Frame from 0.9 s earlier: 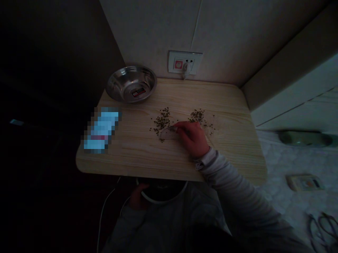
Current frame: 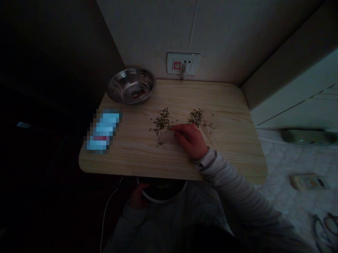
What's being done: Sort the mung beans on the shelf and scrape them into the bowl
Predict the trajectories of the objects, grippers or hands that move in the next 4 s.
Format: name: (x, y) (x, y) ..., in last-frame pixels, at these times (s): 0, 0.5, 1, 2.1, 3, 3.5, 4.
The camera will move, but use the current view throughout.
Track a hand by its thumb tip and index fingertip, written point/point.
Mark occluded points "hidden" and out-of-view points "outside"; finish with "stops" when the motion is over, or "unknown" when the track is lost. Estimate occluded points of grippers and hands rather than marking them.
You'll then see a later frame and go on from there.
clear plastic protractor: (167, 138) (167, 138) (167, 138) (166, 147) (163, 172) (165, 172) (167, 171)
left hand: (151, 183)/(152, 179) (150, 183)/(150, 181) (150, 182)/(150, 180) (150, 181)/(148, 181) (150, 187)/(148, 187) unknown
right hand: (177, 134)/(171, 131) (177, 135)/(170, 132) (178, 135)/(171, 132) (175, 144)/(169, 140) (171, 169)/(165, 165) (173, 169)/(166, 166) (174, 166)/(168, 164)

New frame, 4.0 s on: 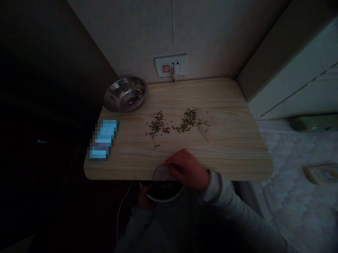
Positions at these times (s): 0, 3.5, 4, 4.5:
clear plastic protractor: (163, 174) (156, 148) (151, 152) (149, 158)
right hand: (170, 168)/(164, 167) (168, 147)/(161, 141) (163, 152)/(156, 145) (160, 156)/(154, 150)

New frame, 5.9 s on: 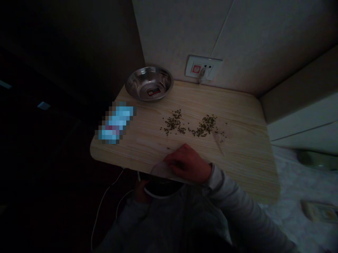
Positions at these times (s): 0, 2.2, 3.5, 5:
clear plastic protractor: (162, 169) (177, 151) (177, 151) (167, 165)
left hand: (152, 182)/(150, 182) (153, 186)/(150, 182) (151, 177)/(150, 169) (151, 180)/(149, 179)
right hand: (171, 168)/(164, 162) (190, 154)/(184, 147) (190, 153)/(185, 146) (180, 164)/(172, 159)

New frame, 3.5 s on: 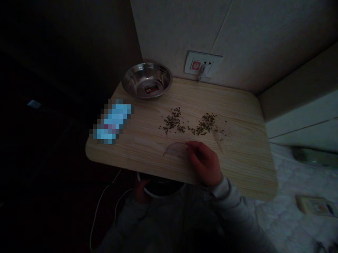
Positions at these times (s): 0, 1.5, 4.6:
clear plastic protractor: (177, 150) (167, 165) (184, 144)
left hand: (151, 177)/(149, 169) (150, 180)/(148, 179) unknown
right hand: (190, 152)/(185, 145) (180, 164)/(172, 159) (188, 146)/(179, 141)

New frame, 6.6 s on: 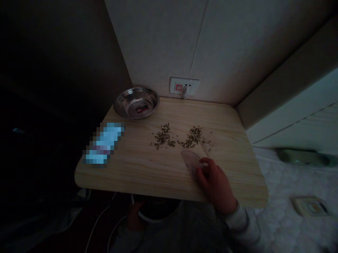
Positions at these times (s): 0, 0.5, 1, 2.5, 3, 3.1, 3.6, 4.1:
clear plastic protractor: (191, 161) (207, 154) (209, 148) hidden hidden hidden (188, 148) hidden
left hand: (146, 201)/(145, 201) (149, 210)/(145, 204) (147, 207)/(145, 203) (146, 201)/(144, 198) (145, 198)/(144, 192) (145, 198)/(144, 191) (144, 199)/(143, 191) (143, 199)/(144, 195)
right hand: (198, 169)/(199, 162) (217, 160)/(215, 154) (220, 152)/(216, 146) unknown

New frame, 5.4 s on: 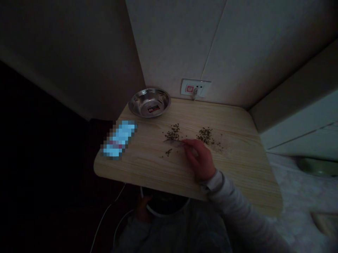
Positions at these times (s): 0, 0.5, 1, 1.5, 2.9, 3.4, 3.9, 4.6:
clear plastic protractor: (175, 144) (173, 146) (170, 152) (169, 154) (173, 157) (167, 168) (167, 170) (166, 174)
right hand: (187, 149)/(181, 143) (184, 149)/(179, 142) (181, 153)/(175, 147) (181, 154)/(174, 149) (183, 156)/(178, 152) (177, 166)/(172, 162) (177, 168)/(173, 164) (177, 172)/(172, 166)

